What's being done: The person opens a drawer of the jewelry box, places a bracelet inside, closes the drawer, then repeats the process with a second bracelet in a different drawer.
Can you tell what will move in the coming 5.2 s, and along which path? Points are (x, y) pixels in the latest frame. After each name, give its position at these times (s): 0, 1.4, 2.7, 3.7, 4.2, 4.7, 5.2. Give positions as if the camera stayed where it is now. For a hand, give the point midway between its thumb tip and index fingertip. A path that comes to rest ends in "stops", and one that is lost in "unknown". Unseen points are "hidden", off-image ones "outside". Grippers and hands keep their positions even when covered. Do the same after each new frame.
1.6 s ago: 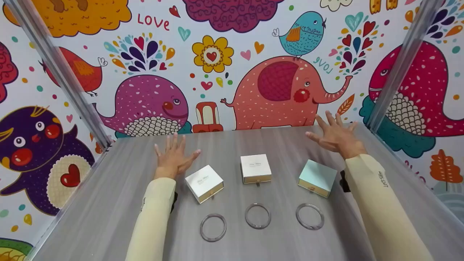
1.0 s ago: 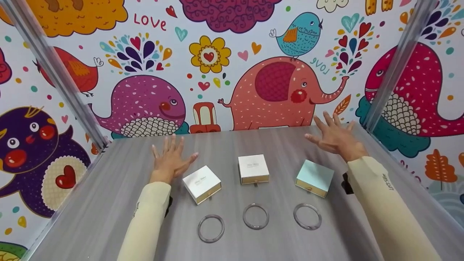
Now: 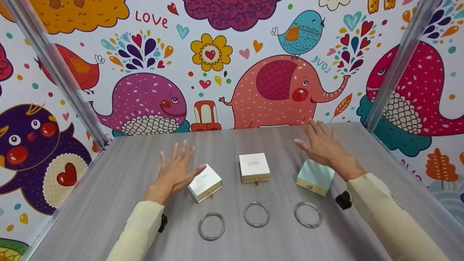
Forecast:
left hand: (199, 160) (187, 179) (193, 184) stops
right hand: (298, 135) (242, 176) (214, 198) stops

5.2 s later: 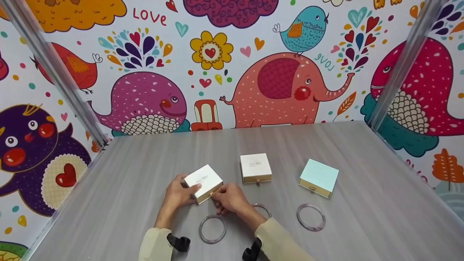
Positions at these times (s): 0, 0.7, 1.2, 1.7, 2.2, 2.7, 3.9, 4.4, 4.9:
right hand: (212, 201) (214, 203) (216, 205) (219, 208) (222, 211) (224, 213) (228, 216) (223, 223) (222, 228)

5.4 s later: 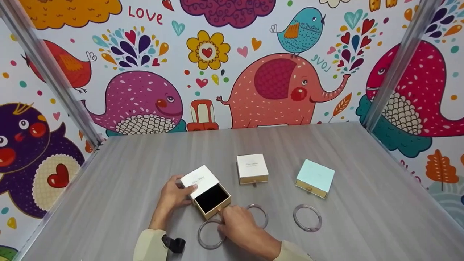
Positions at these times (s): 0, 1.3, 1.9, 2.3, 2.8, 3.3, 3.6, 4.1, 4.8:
translucent purple bangle: (212, 234) (218, 213) (215, 202) (214, 198) (212, 198) stops
right hand: (223, 231) (228, 211) (226, 199) (223, 196) (221, 194) (220, 194) (220, 192) (220, 192) (214, 202)

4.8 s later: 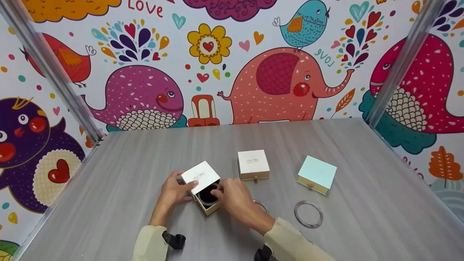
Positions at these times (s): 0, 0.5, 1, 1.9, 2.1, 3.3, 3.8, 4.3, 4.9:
right hand: (215, 198) (217, 213) (220, 216) (218, 213) (218, 213) (215, 210) (213, 208) (212, 207) (210, 204)

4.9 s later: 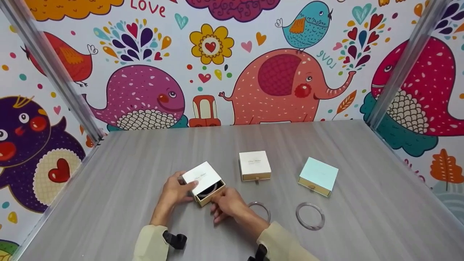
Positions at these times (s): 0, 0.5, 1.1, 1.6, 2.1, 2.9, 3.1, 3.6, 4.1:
left hand: (191, 181) (191, 181) (191, 181) (191, 181) (191, 182) (188, 176) (195, 174) (211, 163) (228, 155)
right hand: (211, 205) (211, 204) (210, 202) (210, 201) (210, 200) (220, 195) (226, 194) (242, 185) (257, 182)

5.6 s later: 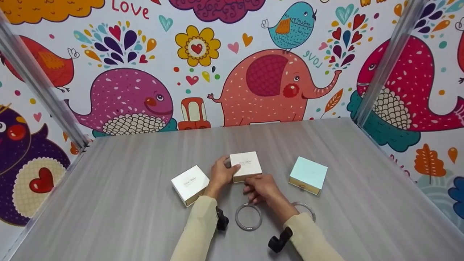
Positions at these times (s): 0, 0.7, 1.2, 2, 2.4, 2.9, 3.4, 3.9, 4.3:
right hand: (245, 186) (246, 188) (246, 190) (247, 195) (249, 199) (251, 203) (253, 205) (253, 208) (253, 209)

